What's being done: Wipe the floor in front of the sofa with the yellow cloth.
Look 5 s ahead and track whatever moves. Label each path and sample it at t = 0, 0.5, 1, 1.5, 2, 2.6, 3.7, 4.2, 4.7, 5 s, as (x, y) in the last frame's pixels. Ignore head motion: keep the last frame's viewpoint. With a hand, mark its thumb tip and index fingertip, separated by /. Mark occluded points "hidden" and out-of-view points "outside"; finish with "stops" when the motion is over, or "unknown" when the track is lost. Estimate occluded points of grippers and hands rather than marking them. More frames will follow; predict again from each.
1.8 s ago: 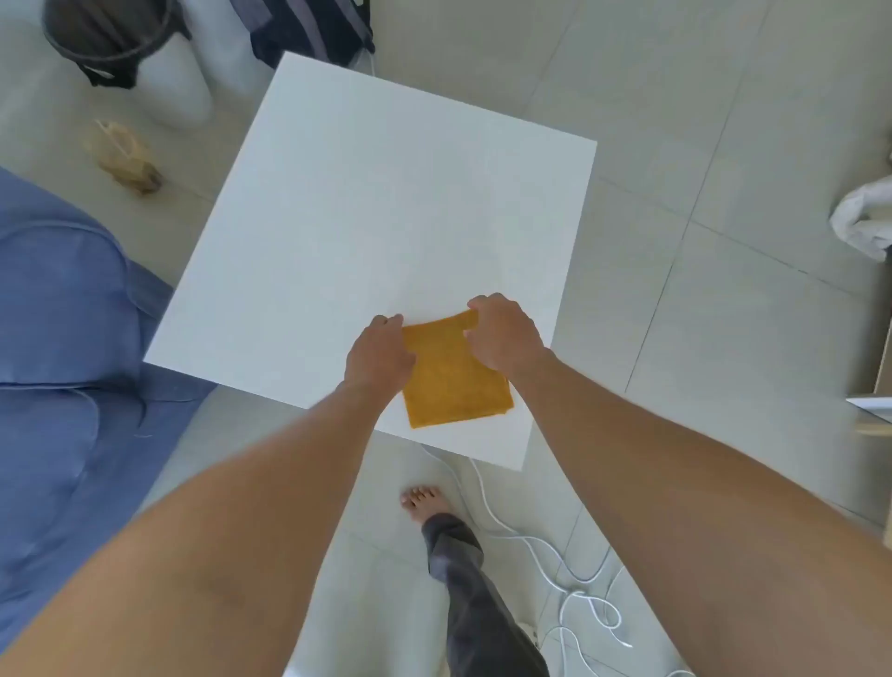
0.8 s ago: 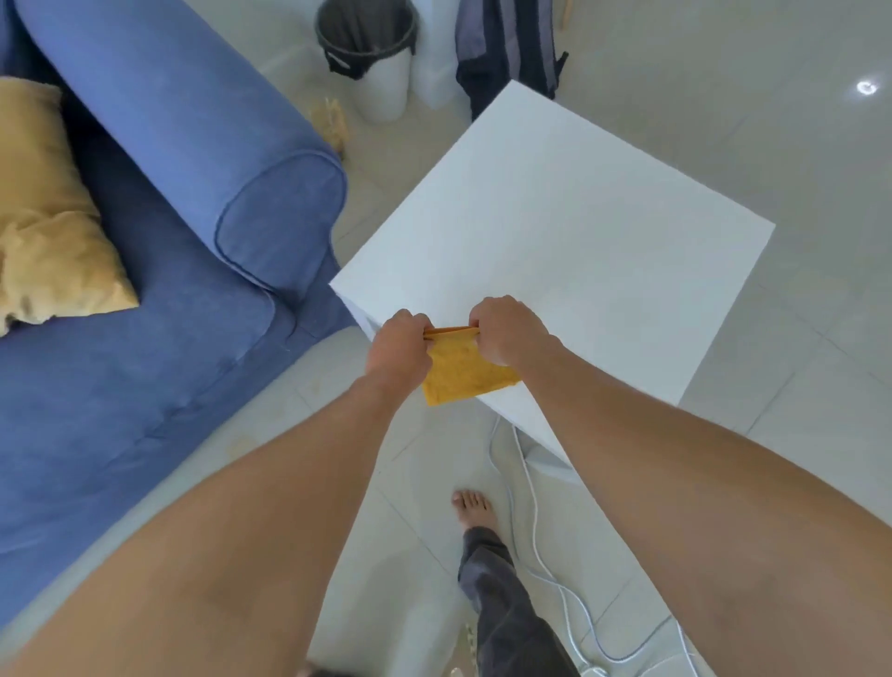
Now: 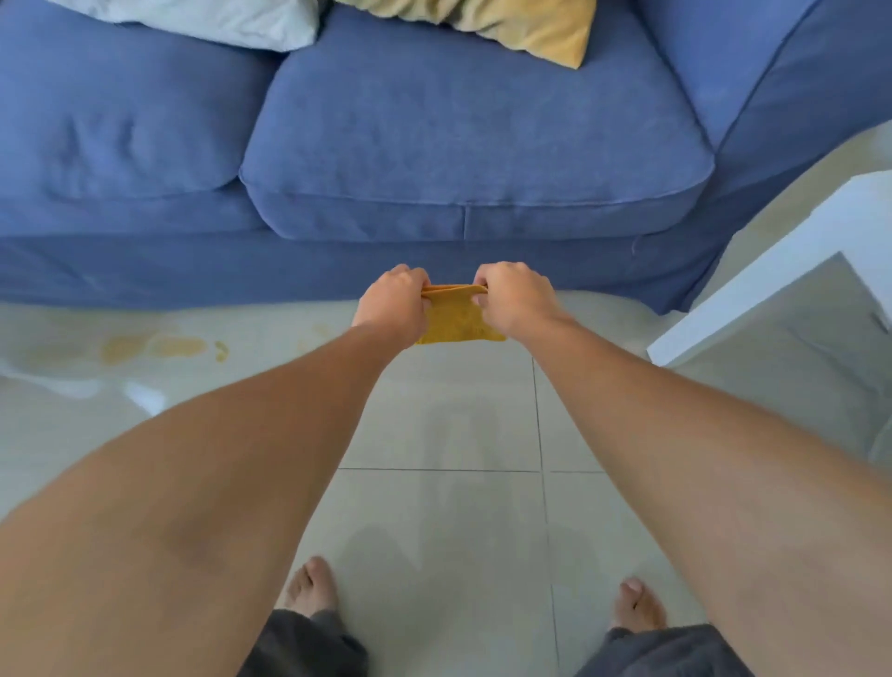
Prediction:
yellow folded cloth: (456, 314) (388, 368) (323, 396) (298, 355) (310, 346) (390, 367) (439, 356) (361, 428) (306, 352) (409, 321)
left hand: (418, 293)/(422, 290) (348, 354)/(355, 349) (275, 380)/(286, 375) (261, 388)/(266, 358) (325, 338)/(315, 316) (407, 368)/(402, 342) (457, 360)/(453, 335) (381, 427)/(373, 399) (326, 346)/(309, 327) (429, 319)/(419, 299)
right hand: (476, 292)/(476, 292) (399, 349)/(406, 349) (333, 371)/(331, 372) (313, 385)/(315, 363) (397, 395)/(400, 373) (443, 384)/(449, 368) (493, 399)/(506, 381) (455, 417)/(467, 392) (457, 417)/(468, 392) (468, 410)/(476, 388)

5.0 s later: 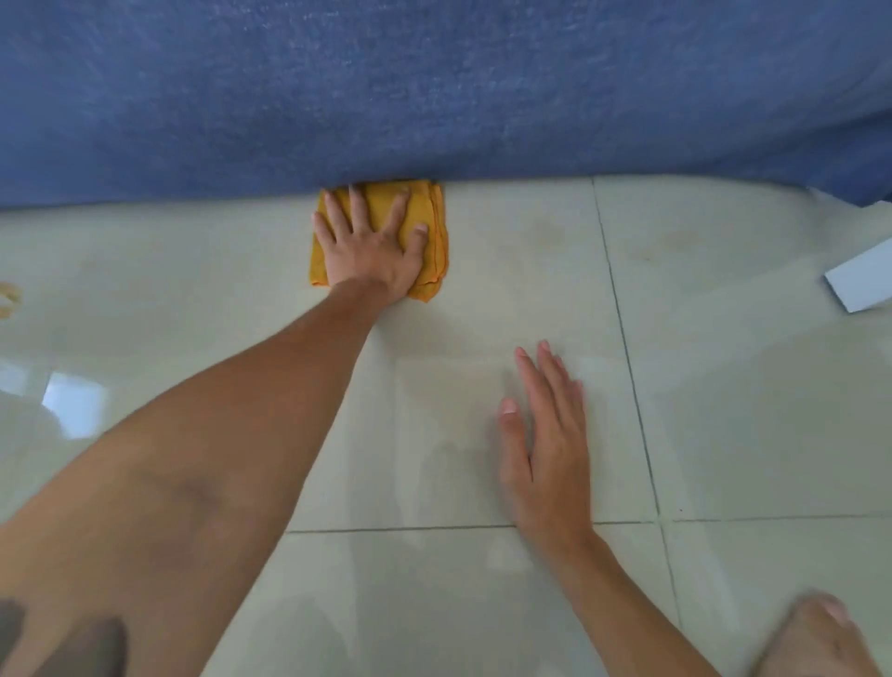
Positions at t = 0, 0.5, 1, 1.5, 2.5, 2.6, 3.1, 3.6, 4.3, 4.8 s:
yellow folded cloth: (382, 235) (515, 389) (453, 248) (678, 375) (735, 377) (690, 414) (290, 461) (178, 286) (192, 312) (617, 240)
left hand: (421, 228)/(399, 195) (560, 405)/(556, 345) (496, 249)/(481, 204) (728, 404)/(735, 346) (790, 404)/(788, 345) (746, 445)/(744, 380) (336, 459)/(318, 396) (221, 274)/(188, 240) (240, 297)/(204, 262) (669, 246)/(642, 201)
right hand: (513, 400)/(523, 352) (711, 408)/(747, 379) (713, 408)/(753, 379) (834, 425)/(848, 390) outside/(880, 408) (853, 442)/(847, 403) (452, 443)/(478, 392) (422, 440)/(453, 383) (556, 407)/(580, 368) (722, 409)/(727, 371)

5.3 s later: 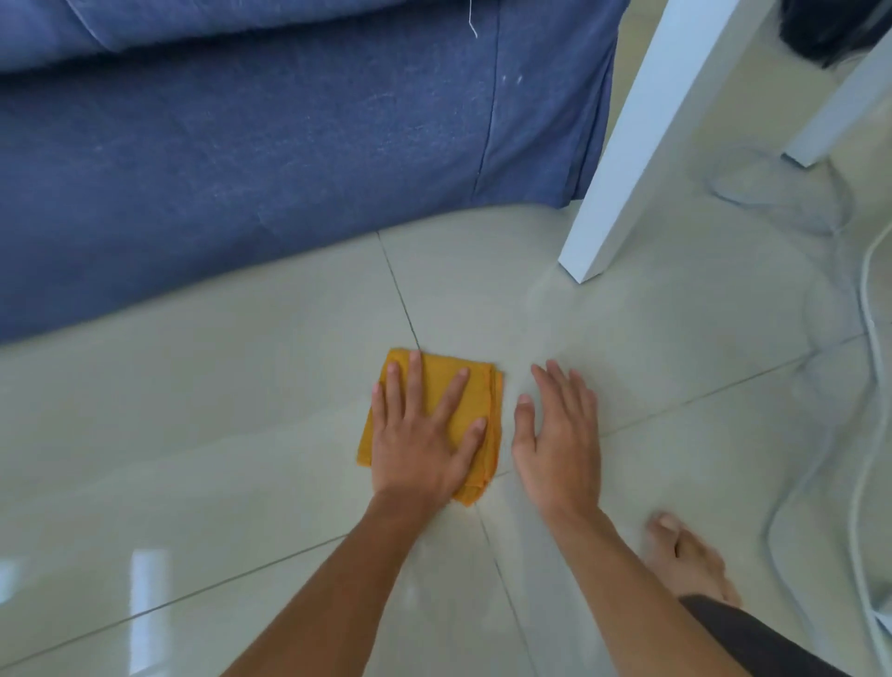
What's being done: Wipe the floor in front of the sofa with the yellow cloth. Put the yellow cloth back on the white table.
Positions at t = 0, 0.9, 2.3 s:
yellow folded cloth: (435, 419) (385, 476) hidden
left hand: (479, 421)/(459, 370) (351, 405)/(354, 401) unknown
right hand: (530, 399)/(538, 371) (417, 426)/(404, 390) unknown

